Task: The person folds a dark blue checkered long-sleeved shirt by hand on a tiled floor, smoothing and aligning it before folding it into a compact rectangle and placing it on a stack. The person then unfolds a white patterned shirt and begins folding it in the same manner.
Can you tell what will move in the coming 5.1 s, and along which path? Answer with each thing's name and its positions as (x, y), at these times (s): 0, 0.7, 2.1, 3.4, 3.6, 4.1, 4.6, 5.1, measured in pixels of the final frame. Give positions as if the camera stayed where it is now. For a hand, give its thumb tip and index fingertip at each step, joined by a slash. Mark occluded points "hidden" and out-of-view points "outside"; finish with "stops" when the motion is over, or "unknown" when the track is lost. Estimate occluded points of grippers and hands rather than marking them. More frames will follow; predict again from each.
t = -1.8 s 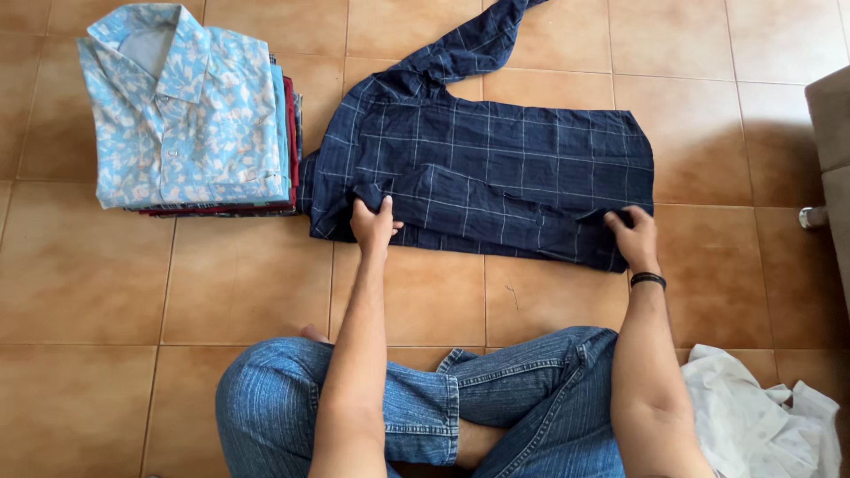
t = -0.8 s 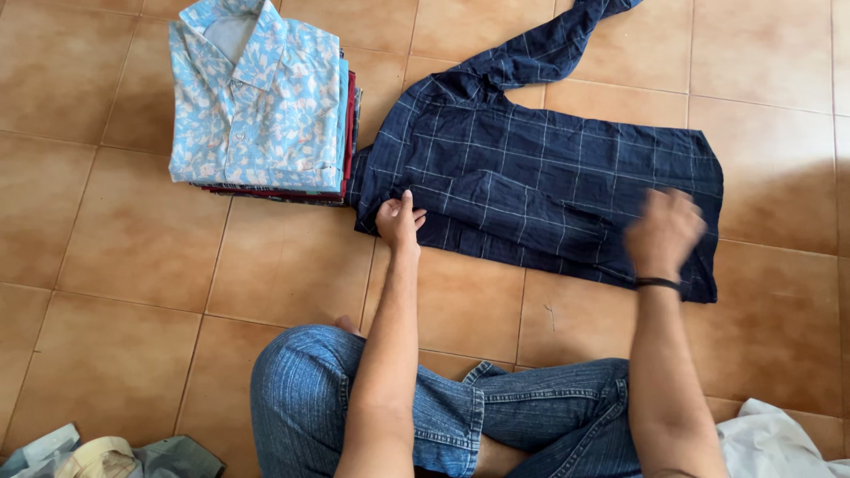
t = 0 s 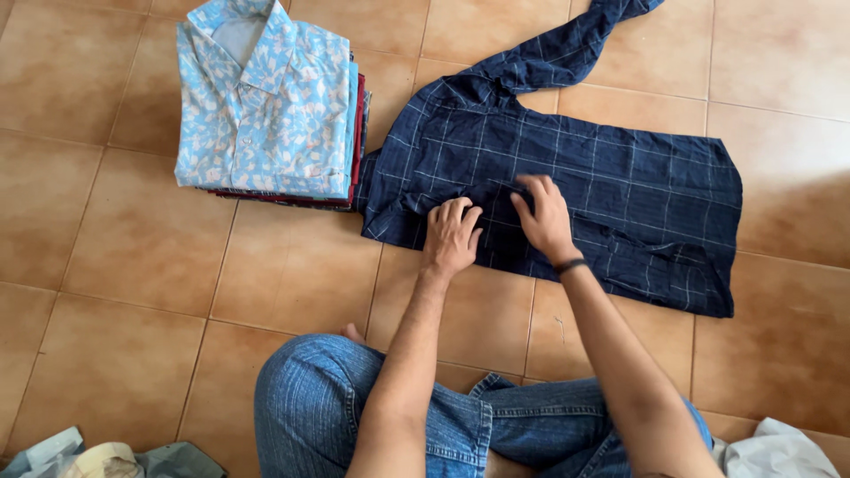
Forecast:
dark blue checkered long-sleeved shirt: (555, 179) (555, 189) (533, 172) (528, 172) (532, 172) (527, 171) (527, 168) (523, 162)
left hand: (480, 229)/(479, 207) (453, 218)/(430, 184) (449, 204)/(438, 172) (444, 201)/(434, 168) (444, 201)/(435, 168) (444, 200)/(435, 167) (445, 199)/(435, 167) (609, 233)/(617, 189)
right hand: (511, 196)/(516, 181) (497, 173)/(499, 166) (499, 221)/(500, 188) (689, 225)/(691, 221) (693, 229)/(686, 227) (666, 239)/(678, 229) (654, 245)/(681, 213) (659, 242)/(682, 206)

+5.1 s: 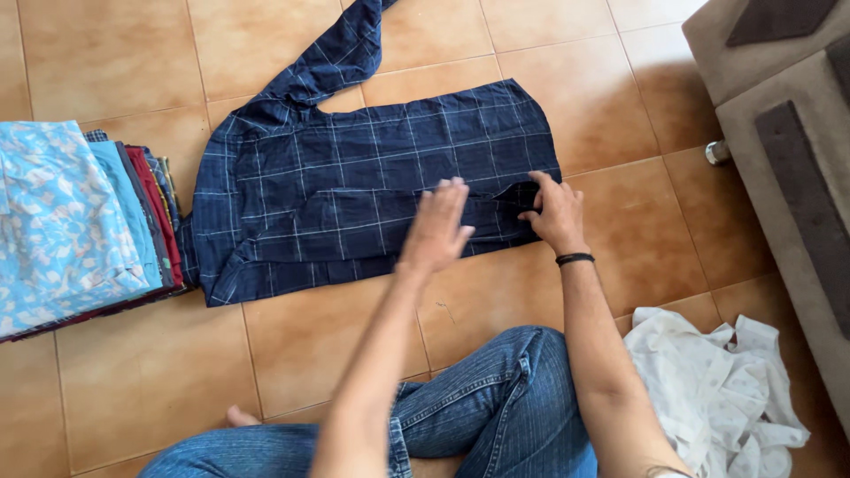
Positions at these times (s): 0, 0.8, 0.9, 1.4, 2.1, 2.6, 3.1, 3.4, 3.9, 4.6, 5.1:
left hand: (471, 228)/(462, 185) (488, 231)/(487, 203) (489, 231)/(488, 204) (488, 231)/(489, 204) (487, 218)/(469, 183) (479, 214)/(451, 179) (342, 215)/(320, 188) (349, 217)/(323, 188) (348, 216)/(322, 188) (298, 227)/(275, 199) (296, 225)/(279, 197)
right hand: (521, 218)/(528, 180) (522, 205)/(536, 193) (524, 201)/(536, 198) (526, 207)/(535, 202) (529, 193)/(532, 190) (520, 187)/(529, 193) (518, 189)/(527, 190) (506, 185)/(498, 167) (378, 234)/(366, 204) (359, 238)/(351, 205) (393, 240)/(381, 206)

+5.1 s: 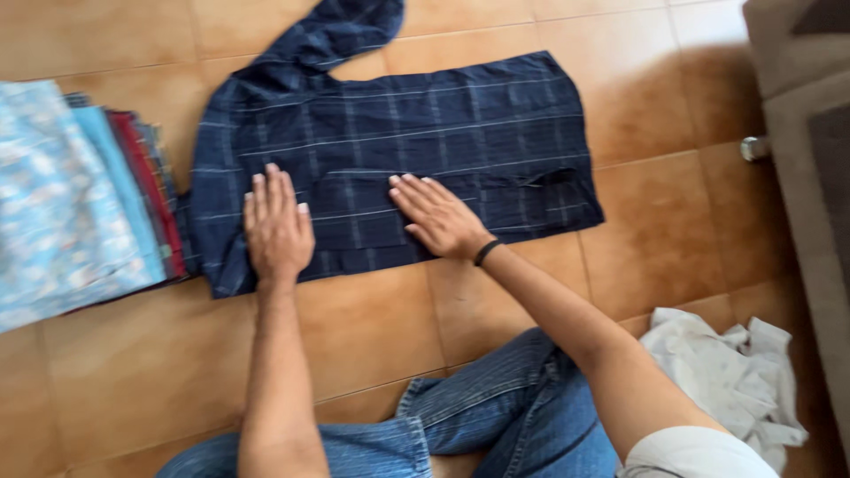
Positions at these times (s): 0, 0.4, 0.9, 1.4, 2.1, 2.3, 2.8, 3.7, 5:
dark blue checkered long-sleeved shirt: (392, 162) (391, 164) (392, 167) (404, 202) (437, 199) (436, 204) (431, 238) (414, 244) (391, 262)
left hand: (302, 204)/(282, 171) (302, 203)/(283, 171) (293, 209)/(270, 174) (292, 223)/(280, 197) (247, 120)/(240, 121) (237, 136)/(229, 119) (263, 227)/(252, 208) (275, 229)/(279, 218) (268, 220)/(271, 205)
right hand: (411, 225)/(398, 186) (507, 193)/(505, 156) (532, 196)/(528, 162) (548, 220)/(542, 204) (605, 116)/(608, 111) (632, 143)/(638, 144) (607, 207)/(588, 200) (381, 111)/(396, 84) (682, 189)/(680, 217)

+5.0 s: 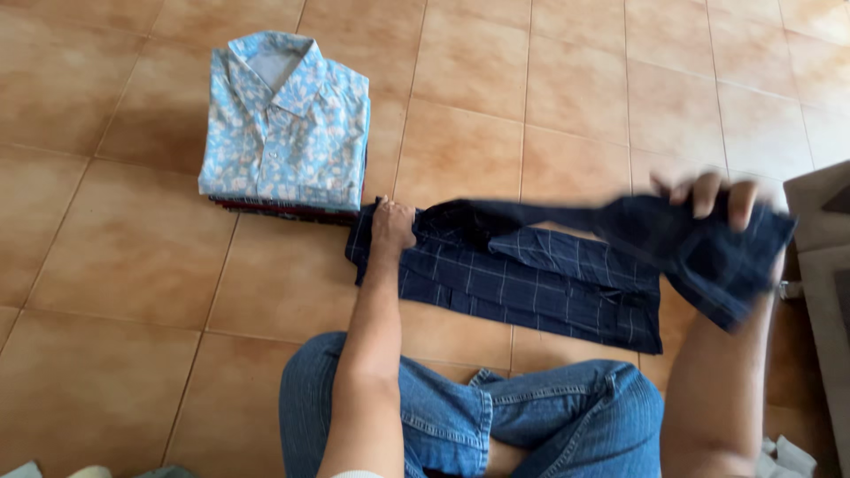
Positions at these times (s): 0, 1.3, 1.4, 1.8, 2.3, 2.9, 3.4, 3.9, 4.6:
left hand: (404, 232)/(410, 222) (407, 250)/(413, 227) (411, 255)/(417, 232) (420, 253)/(425, 243) (414, 252)/(420, 248) (416, 248)/(416, 236) (418, 259)/(426, 237) (435, 245)/(445, 236) (424, 245)/(436, 238)
right hand: (734, 218)/(732, 235) (641, 318)/(662, 310) (623, 318)/(650, 311) (635, 308)/(645, 307) (685, 295)/(681, 300) (780, 215)/(776, 225) (636, 294)/(650, 291) (517, 305)/(534, 259) (630, 315)/(620, 303)

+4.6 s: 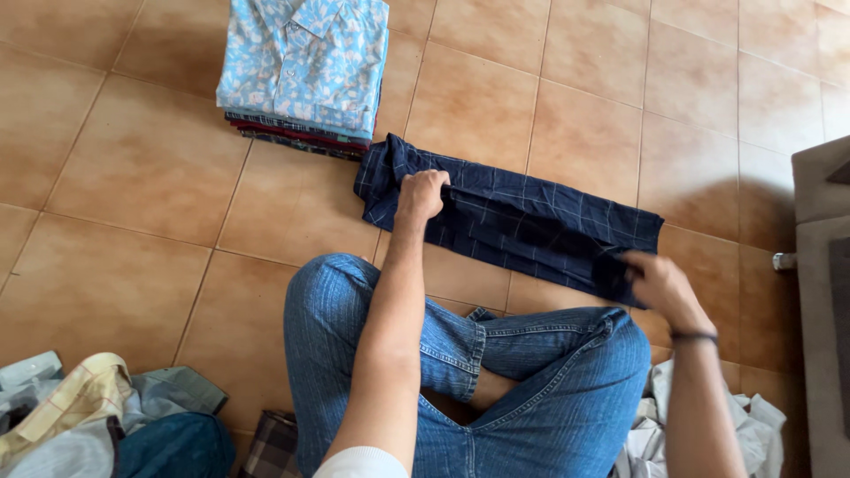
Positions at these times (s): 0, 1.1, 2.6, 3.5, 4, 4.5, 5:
dark blue checkered long-sleeved shirt: (511, 223) (517, 225) (510, 227) (523, 226) (531, 222) (512, 221) (519, 221)
left hand: (433, 190)/(445, 185) (414, 194)/(418, 193) (416, 191)/(422, 189) (408, 188)/(414, 188) (437, 180)/(443, 174) (468, 200)/(459, 169) (444, 185)/(432, 157)
right hand: (627, 271)/(619, 259) (643, 384)/(647, 367) (625, 225)/(645, 221) (470, 237)/(477, 230) (482, 228)/(484, 228) (503, 217)/(514, 192) (545, 203)/(554, 181)

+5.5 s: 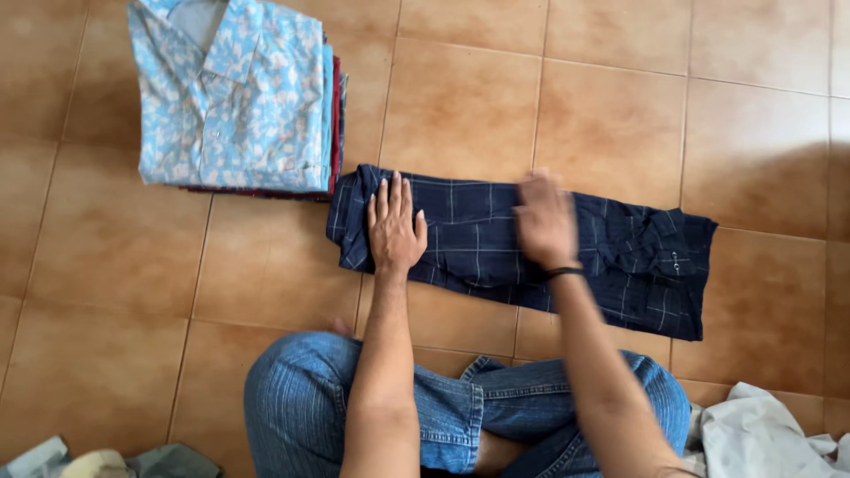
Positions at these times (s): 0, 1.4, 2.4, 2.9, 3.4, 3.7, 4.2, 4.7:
dark blue checkered long-sleeved shirt: (515, 243) (530, 245) (536, 241) (536, 233) (532, 228) (530, 233) (530, 227) (530, 237)
left hand: (420, 212)/(403, 179) (387, 165)/(382, 140) (402, 161)/(404, 131) (410, 159)/(381, 117) (459, 167)/(457, 141) (434, 148)/(418, 112) (417, 159)/(401, 128) (446, 196)/(435, 162)
right hand: (520, 209)/(525, 177) (518, 178)/(522, 179) (486, 202)/(472, 188) (451, 215)/(446, 180) (468, 198)/(469, 167) (497, 190)/(500, 159) (508, 191)/(503, 165) (487, 202)/(489, 170)

